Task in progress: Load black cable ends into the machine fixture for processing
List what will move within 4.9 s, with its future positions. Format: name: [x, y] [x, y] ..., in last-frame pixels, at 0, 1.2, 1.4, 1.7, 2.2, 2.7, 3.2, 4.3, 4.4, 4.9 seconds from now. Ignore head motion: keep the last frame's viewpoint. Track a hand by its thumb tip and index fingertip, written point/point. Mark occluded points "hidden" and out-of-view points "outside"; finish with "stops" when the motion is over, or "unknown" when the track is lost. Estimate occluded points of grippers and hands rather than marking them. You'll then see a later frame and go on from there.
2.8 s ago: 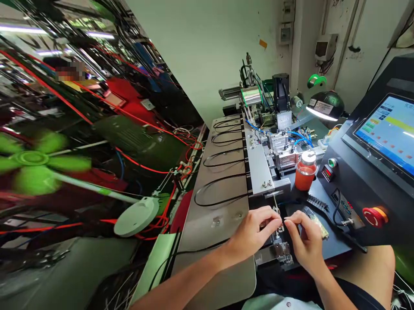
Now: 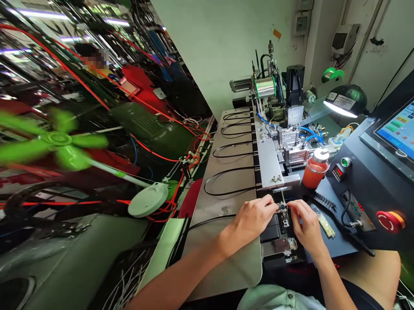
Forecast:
black cable: [183, 232] [182, 206] [184, 207] [189, 209] [195, 213] [202, 217] [207, 223] [195, 216] stops
left hand: [274, 209]/[275, 211] [216, 197]/[217, 207] unknown
right hand: [294, 209]/[286, 208] [314, 217]/[307, 217] [314, 212]/[307, 217] [308, 210]/[302, 217] [307, 215]/[301, 221] [299, 217]/[295, 221] [298, 218]/[294, 224] [306, 208]/[305, 219] [305, 208]/[304, 219] [288, 203]/[290, 214]

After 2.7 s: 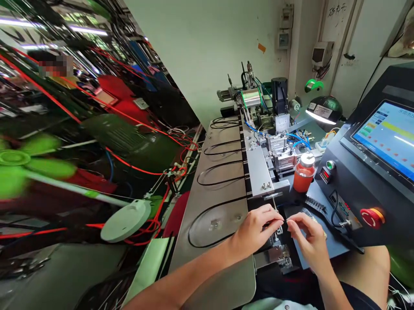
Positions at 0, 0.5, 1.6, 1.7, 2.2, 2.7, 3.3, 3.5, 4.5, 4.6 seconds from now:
black cable: [190, 234] [195, 241] [182, 233] [182, 233] [183, 234] [179, 231] [178, 231] [179, 231] [189, 202] [189, 202]
left hand: [281, 221]/[283, 226] [283, 223]/[283, 233] [269, 211]/[271, 224] [268, 211]/[270, 224] [270, 211]/[272, 223] [270, 217]/[275, 215] [265, 219]/[266, 221] [264, 219]/[264, 222] [142, 214]/[144, 224] [147, 240]/[148, 251]
right hand: [290, 224]/[287, 228] [290, 225]/[286, 231] [297, 213]/[297, 225] [296, 213]/[296, 225] [280, 210]/[283, 221] [279, 208]/[283, 219] [287, 213]/[280, 214] [288, 216]/[280, 215] [312, 219]/[306, 218] [313, 222]/[308, 219]

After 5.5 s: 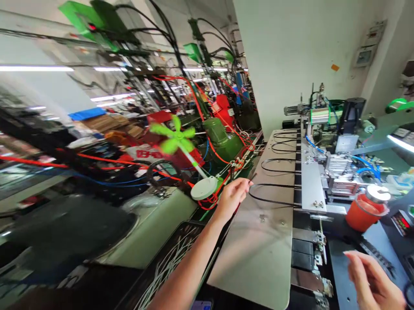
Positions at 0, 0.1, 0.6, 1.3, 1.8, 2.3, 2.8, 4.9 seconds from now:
black cable: [210, 263] [220, 238] [244, 221] [237, 226] [233, 224] [234, 225] [234, 226] hidden
left hand: [247, 182]/[250, 188] [281, 197]/[278, 206] [333, 241]/[335, 245] [337, 247]/[331, 256] [317, 227]/[316, 240] stops
right hand: [348, 260]/[346, 255] [340, 258]/[334, 255] [340, 249]/[335, 253] [336, 250]/[330, 255] [358, 248]/[350, 253] [346, 243]/[341, 250] [327, 229]/[330, 245] unknown

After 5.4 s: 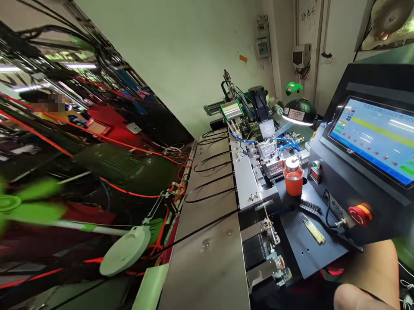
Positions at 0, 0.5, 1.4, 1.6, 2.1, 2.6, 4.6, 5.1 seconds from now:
black cable: hidden hidden [183, 263] [183, 265] [179, 261] [177, 260] [183, 227] [183, 227]

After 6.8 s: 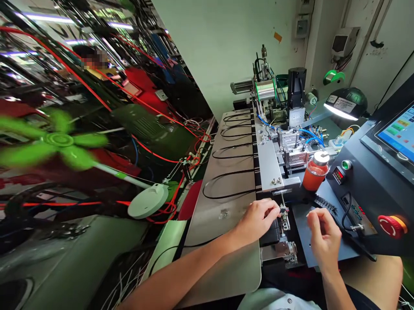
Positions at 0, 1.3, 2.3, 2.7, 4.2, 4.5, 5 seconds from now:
black cable: [171, 248] [183, 235] [182, 230] [182, 230] [165, 206] [197, 225] [201, 224]
left hand: [280, 208]/[279, 221] [279, 211]/[283, 210] [272, 213]/[270, 215] [272, 212]/[271, 214] [124, 168]/[143, 169] [290, 209]/[295, 214] [288, 221]/[287, 228]
right hand: [309, 215]/[307, 223] [288, 204]/[292, 216] [299, 215]/[291, 216] [306, 216]/[298, 212] [307, 219]/[302, 220] [303, 221]/[297, 222] [294, 222]/[294, 232]

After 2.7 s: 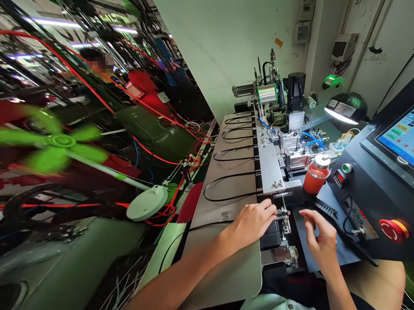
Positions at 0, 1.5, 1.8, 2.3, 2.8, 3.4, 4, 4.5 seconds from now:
black cable: [183, 232] [169, 208] [199, 227] [203, 227] [205, 228] [198, 225] [197, 225] [194, 219]
left hand: [273, 215]/[272, 217] [130, 170]/[148, 171] [292, 211]/[296, 216] [289, 223]/[288, 231] [287, 216]/[286, 227] [279, 210]/[280, 221] [280, 210]/[280, 217] [283, 217]/[286, 216]
right hand: [307, 219]/[299, 215] [308, 222]/[303, 223] [305, 224]/[299, 225] [296, 225]/[295, 235] [297, 221]/[297, 233] [304, 214]/[303, 226] [288, 207]/[292, 219] [289, 206]/[293, 219]

